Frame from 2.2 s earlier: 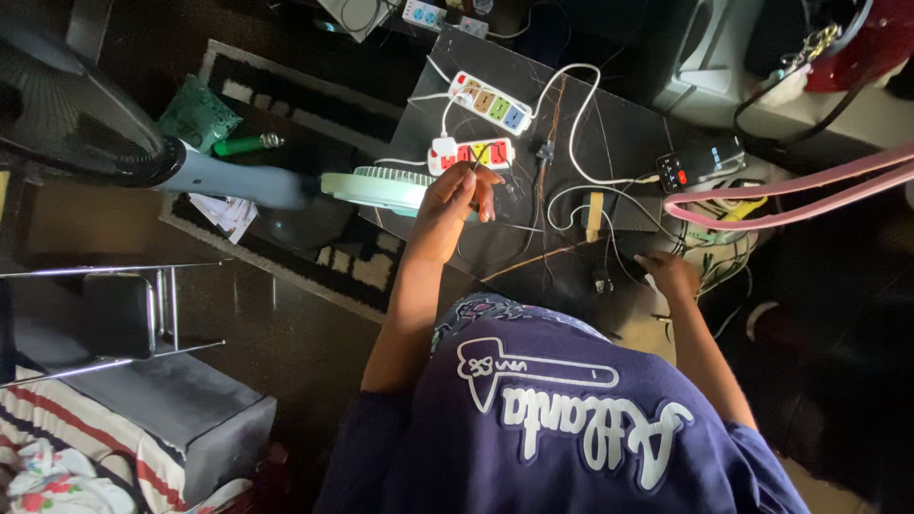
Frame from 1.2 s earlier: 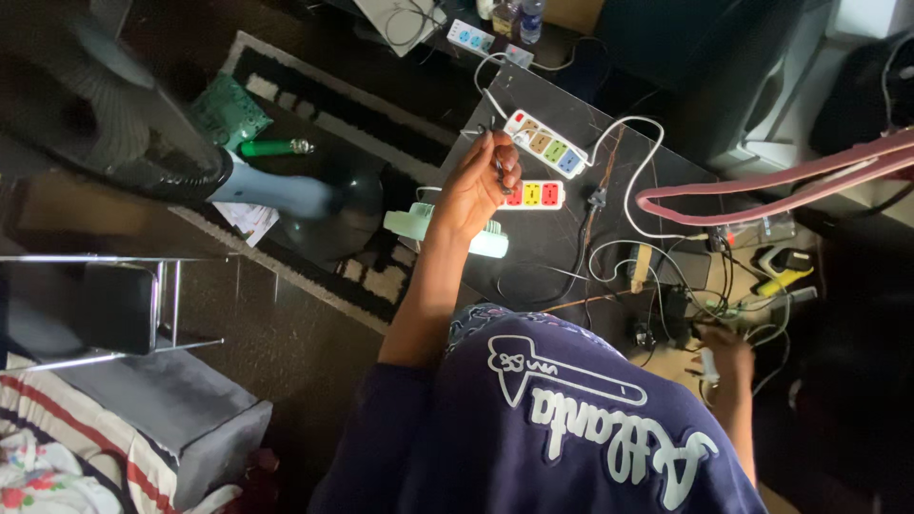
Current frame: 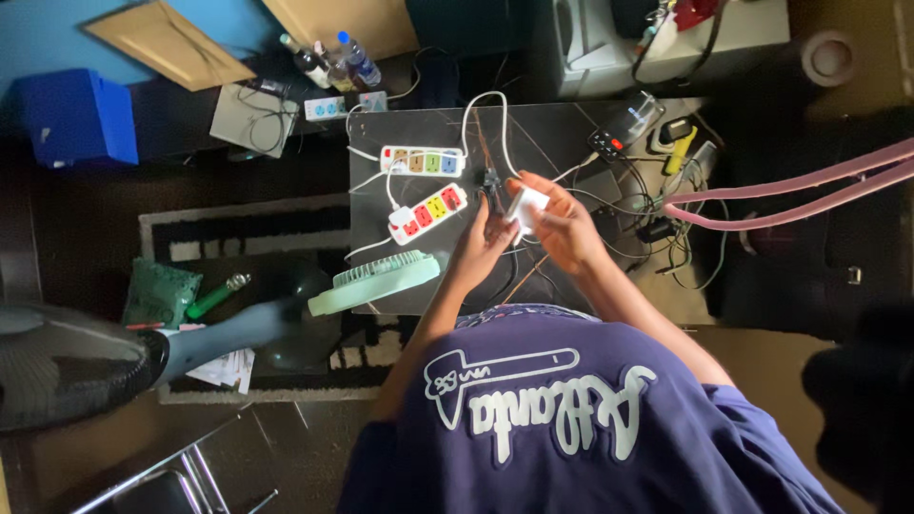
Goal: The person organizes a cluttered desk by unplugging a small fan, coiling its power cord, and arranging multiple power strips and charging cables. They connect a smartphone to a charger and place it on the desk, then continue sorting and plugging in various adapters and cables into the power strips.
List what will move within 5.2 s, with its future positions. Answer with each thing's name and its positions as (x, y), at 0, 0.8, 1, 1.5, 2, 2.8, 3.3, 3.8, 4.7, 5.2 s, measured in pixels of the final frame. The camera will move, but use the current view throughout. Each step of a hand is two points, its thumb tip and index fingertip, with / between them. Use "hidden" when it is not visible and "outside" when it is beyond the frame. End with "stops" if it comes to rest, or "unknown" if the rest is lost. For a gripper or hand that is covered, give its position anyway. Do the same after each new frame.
white charger adapter: (527, 208) (468, 198) (447, 194) (429, 183) (366, 164) (424, 197) (383, 191) (422, 203) (561, 229) (647, 246)
thin black charging cable: (494, 197) (525, 207) (535, 198) (573, 185) (568, 177) (561, 181) (589, 171) (642, 193) (602, 237) (680, 216)
left hand: (515, 226)/(488, 188) (467, 209)/(488, 209) (450, 203)/(475, 195) (434, 193)/(451, 180) (390, 173)/(388, 150) (453, 205)/(443, 184) (418, 195)/(408, 174) (457, 211)/(460, 192) (541, 231)/(545, 210) (536, 228)/(532, 209)
right hand: (535, 211)/(525, 176) (561, 219)/(555, 215) (605, 207)/(604, 199) (677, 192)/(688, 181) (716, 201)/(728, 196) (650, 199)/(649, 187) (748, 177)/(741, 175) (814, 184)/(798, 184) (569, 243)/(582, 213) (642, 247)/(664, 235)

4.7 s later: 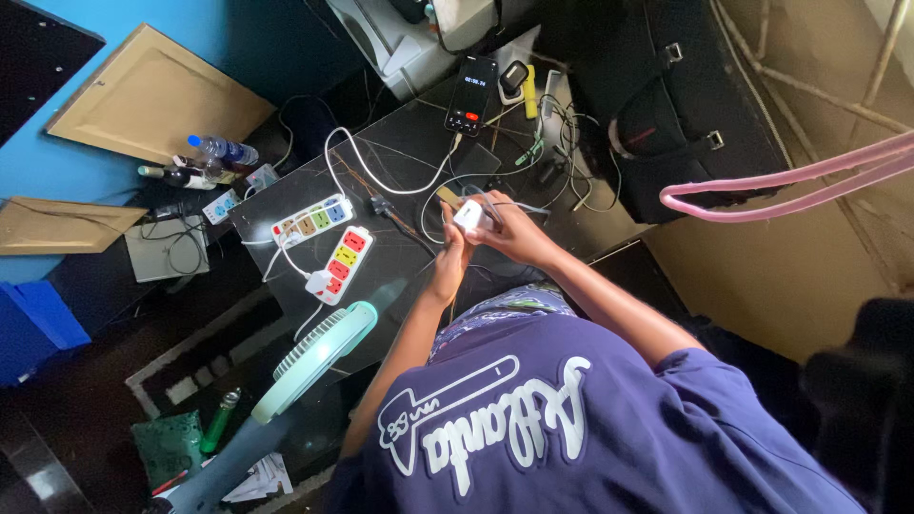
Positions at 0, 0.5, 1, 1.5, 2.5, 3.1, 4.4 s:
white charger adapter: (468, 217) (559, 183) (578, 172) (570, 170) stops
thin black charging cable: (500, 208) (565, 146) (569, 141) (594, 198) stops
black power bank with gold end: (466, 183) (466, 183) (466, 183) (444, 183) (451, 174) (440, 202) (455, 199)
left hand: (449, 232)/(447, 207) (450, 226)/(442, 208) (443, 236)/(405, 208) (439, 226)/(414, 205) (450, 218)/(419, 179) (438, 227)/(406, 209) (437, 257)/(421, 239)
right hand: (469, 237)/(466, 202) (549, 189)/(563, 166) (564, 171)/(577, 158) (553, 173)/(570, 156) (572, 197)/(564, 192) (512, 220)/(502, 204) (490, 194)/(504, 173)

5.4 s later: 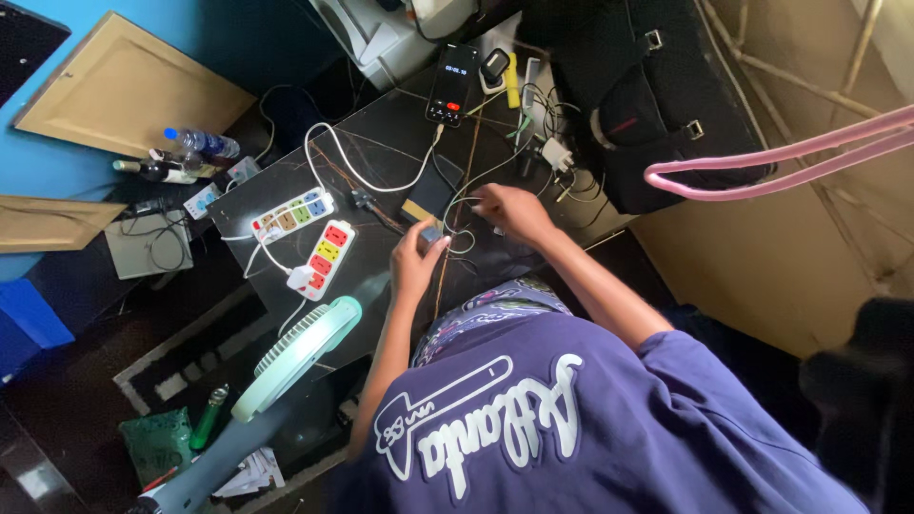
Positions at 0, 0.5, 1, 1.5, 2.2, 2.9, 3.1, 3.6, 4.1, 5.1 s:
dark grey charger adapter: (430, 238) (415, 252) (396, 241) (377, 249) (382, 241) (386, 238) (385, 238) (388, 238) (450, 251) (245, 353)
grey charging cable: hidden hidden hidden hidden hidden hidden hidden (532, 230) (488, 226) (416, 237)
left hand: (447, 238)/(430, 219) (431, 252)/(417, 234) (412, 241)/(400, 224) (393, 247)/(380, 230) (401, 239)/(390, 225) (404, 238)/(394, 225) (405, 237)/(394, 224) (408, 236)/(398, 222) (469, 261)/(467, 240) (226, 389)/(242, 331)
right hand: (480, 213)/(480, 199) (560, 203)/(564, 189) (567, 200)/(559, 189) (514, 194)/(522, 190) (532, 179)/(527, 172) (539, 257)/(536, 240) (547, 261)/(539, 242) (528, 232)/(530, 226) (494, 222)/(489, 218) (490, 212)/(481, 198)

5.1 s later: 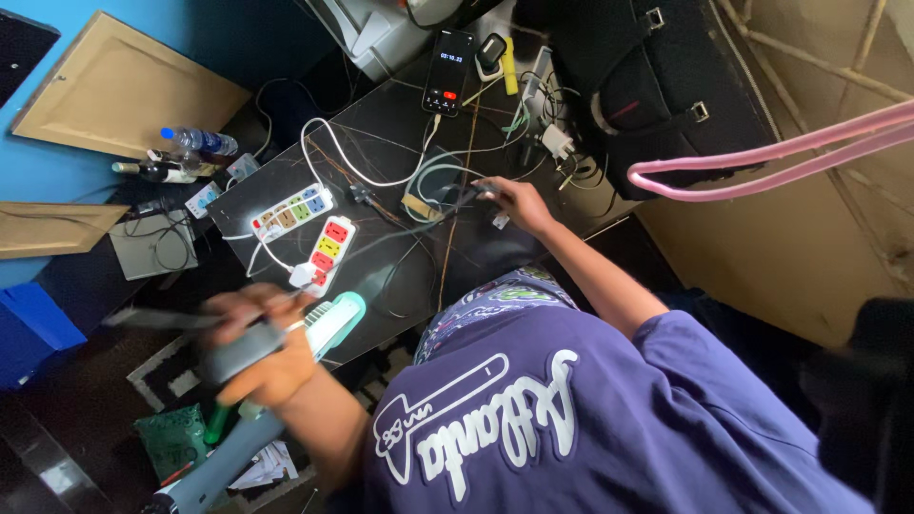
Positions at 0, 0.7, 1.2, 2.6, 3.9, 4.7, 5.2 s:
dark grey charger adapter: (243, 351) (370, 245) (439, 207) (301, 335) (279, 275) (373, 239) (347, 249)
grey charging cable: (414, 228) (460, 168) (502, 175) (456, 255) (435, 184) (414, 225) (402, 233)
left hand: (225, 388)/(238, 329) (388, 255)/(386, 223) (456, 209)/(450, 181) (319, 371)/(328, 342) (244, 281)/(246, 238) (354, 239)/(369, 211) (351, 244)/(343, 215)
right hand: (491, 199)/(481, 185) (512, 177)/(510, 172) (559, 141)/(541, 147) (565, 119)/(554, 125) (499, 132)/(481, 141) (420, 243)/(421, 217) (419, 241)/(418, 242)

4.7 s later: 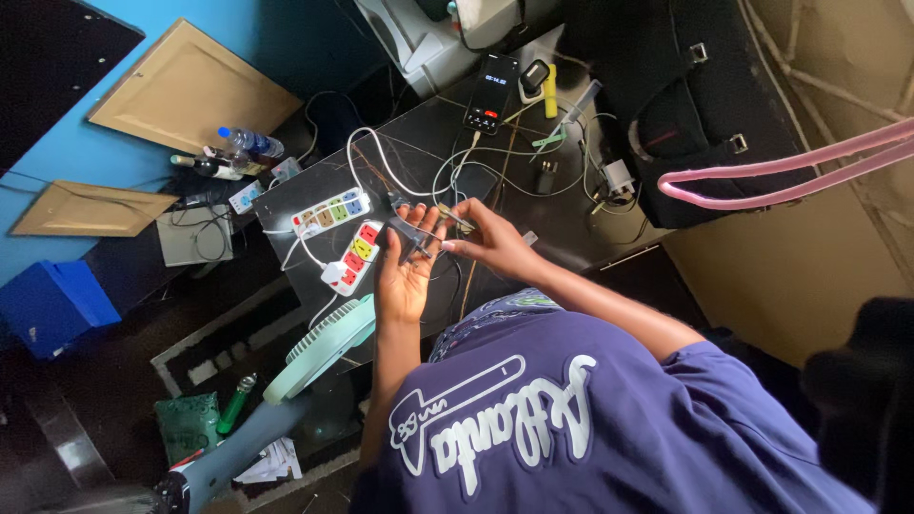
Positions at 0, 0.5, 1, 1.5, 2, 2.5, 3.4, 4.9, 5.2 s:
dark grey charger adapter: (406, 237) (381, 244) (437, 250) (442, 253) (436, 252) (428, 261) (430, 248) (444, 204) (440, 200)
grey charging cable: (446, 228) (433, 234) (475, 214) (474, 212) (467, 219) (457, 210) (454, 204) (484, 193) (484, 213)
left hand: (388, 234)/(405, 210) (385, 238)/(380, 211) (451, 261)/(445, 239) (457, 266)/(444, 238) (455, 265)/(438, 241) (409, 255)/(435, 247) (440, 255)/(429, 238) (414, 222)/(413, 222) (448, 222)/(408, 215)
right hand: (449, 247)/(453, 222) (449, 244)/(447, 246) (470, 216)/(468, 211) (461, 236)/(459, 229) (451, 246)/(450, 237) (447, 242)/(446, 228) (440, 230)/(458, 225) (475, 185)/(475, 190) (468, 196)/(471, 195)

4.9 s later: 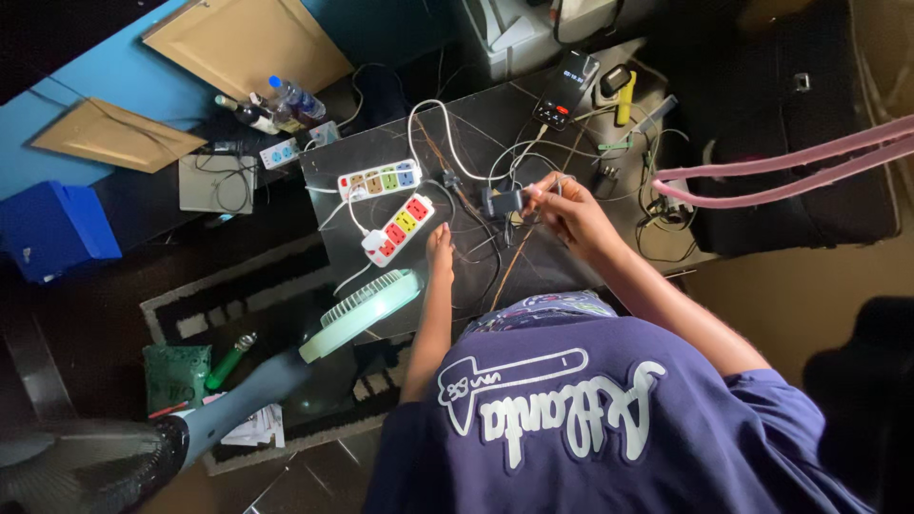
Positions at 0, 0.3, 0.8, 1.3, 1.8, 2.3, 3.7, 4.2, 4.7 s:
dark grey charger adapter: (503, 201) (498, 197) (465, 191) (421, 214) (415, 204) (422, 199) (425, 200) (424, 204) (426, 209)
grey charging cable: (546, 200) (539, 220) (505, 232) (480, 236) (480, 236) stops
left hand: (448, 215)/(445, 214) (483, 223)/(444, 206) (498, 240)/(493, 221) (443, 231)/(418, 216) (340, 246)/(301, 238) (341, 239)/(307, 219) (342, 239)/(313, 217) stops
right hand: (539, 190)/(537, 195) (528, 199)/(529, 199) (485, 196)/(486, 188) (430, 198)/(420, 195) (420, 193)/(412, 194) (428, 191)/(421, 195) (421, 191)/(414, 192) (415, 196)/(415, 198) (425, 214)/(422, 209)

